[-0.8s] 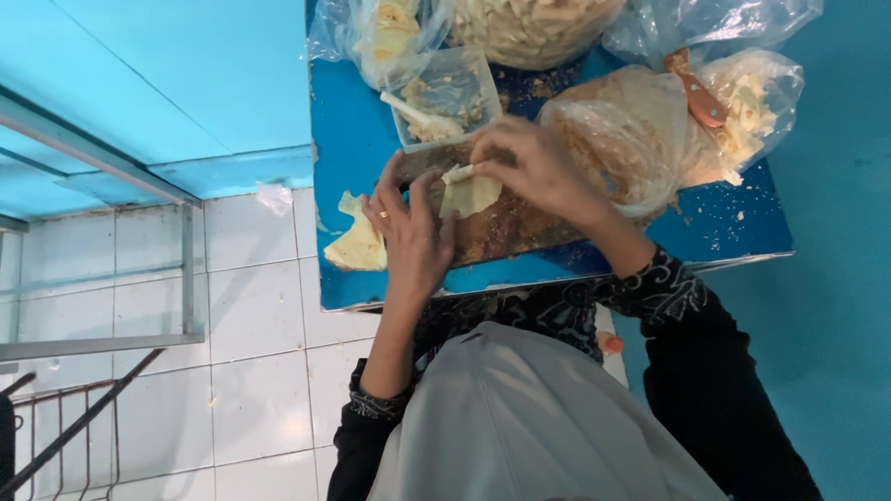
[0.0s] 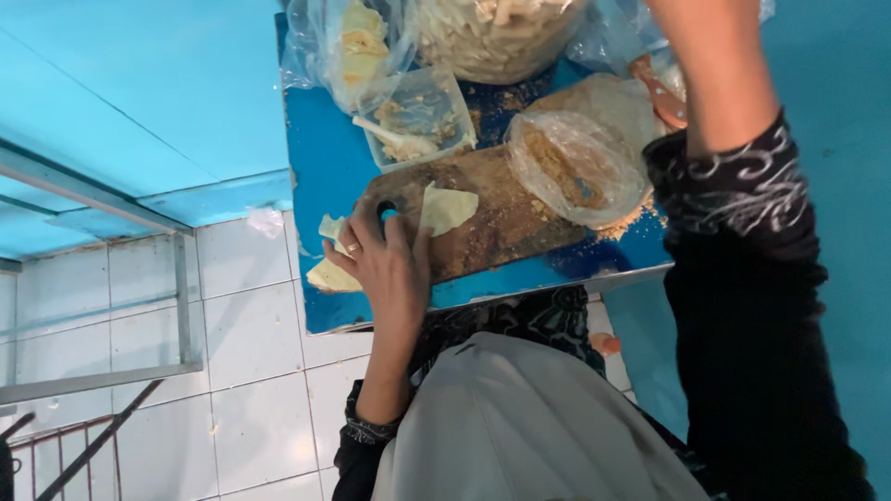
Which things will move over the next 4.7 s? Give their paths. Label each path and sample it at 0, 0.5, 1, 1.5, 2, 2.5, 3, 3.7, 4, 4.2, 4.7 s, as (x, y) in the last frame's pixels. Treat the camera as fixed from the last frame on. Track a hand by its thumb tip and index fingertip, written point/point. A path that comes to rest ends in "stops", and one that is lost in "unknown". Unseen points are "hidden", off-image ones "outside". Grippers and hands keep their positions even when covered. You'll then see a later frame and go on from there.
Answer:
left hand: (426, 232)/(403, 227) (429, 227)/(422, 226) (426, 227)/(411, 206) (423, 228)/(413, 207) (438, 218)/(434, 197) (434, 233)/(429, 217) (431, 208)/(417, 191) (427, 227)/(424, 198) (428, 221)/(423, 204) (427, 231)/(418, 200) (412, 201)/(397, 188)
right hand: (644, 24)/outside (588, 203)/(572, 171) (578, 193)/(591, 176) (458, 221)/(442, 193) (465, 207)/(470, 189) (458, 212)/(455, 201) (453, 208)/(459, 197) (455, 219)/(459, 209) (450, 219)/(454, 206) (456, 226)/(458, 210) (436, 188)/(444, 173)

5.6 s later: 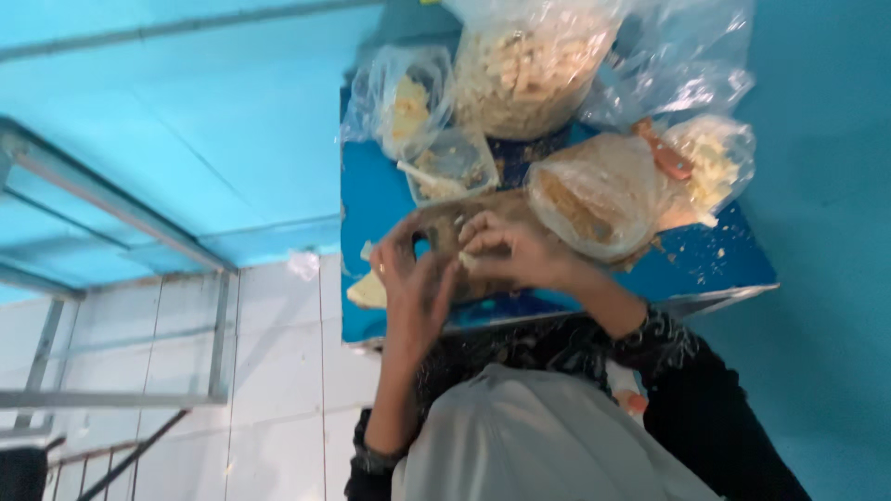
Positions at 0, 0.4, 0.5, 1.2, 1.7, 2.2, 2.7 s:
pale pastry wrapper: (469, 260) (476, 234) (501, 135) hidden hidden hidden hidden
stack of yellow pastry wrappers: (366, 291) (366, 291) (366, 291) (376, 268) (377, 269) (463, 272) (502, 238)
left hand: (454, 269)/(448, 255) (455, 285)/(426, 248) (423, 291)/(396, 259) (371, 274)/(359, 270) (375, 272)/(362, 254) (420, 270)/(404, 241) (397, 255)/(396, 234)
right hand: (474, 270)/(468, 263) (480, 238)/(476, 228) (517, 148)/(517, 122) (512, 221)/(502, 182) (403, 288)/(383, 243) (485, 263)/(487, 255) (515, 237)/(516, 229)

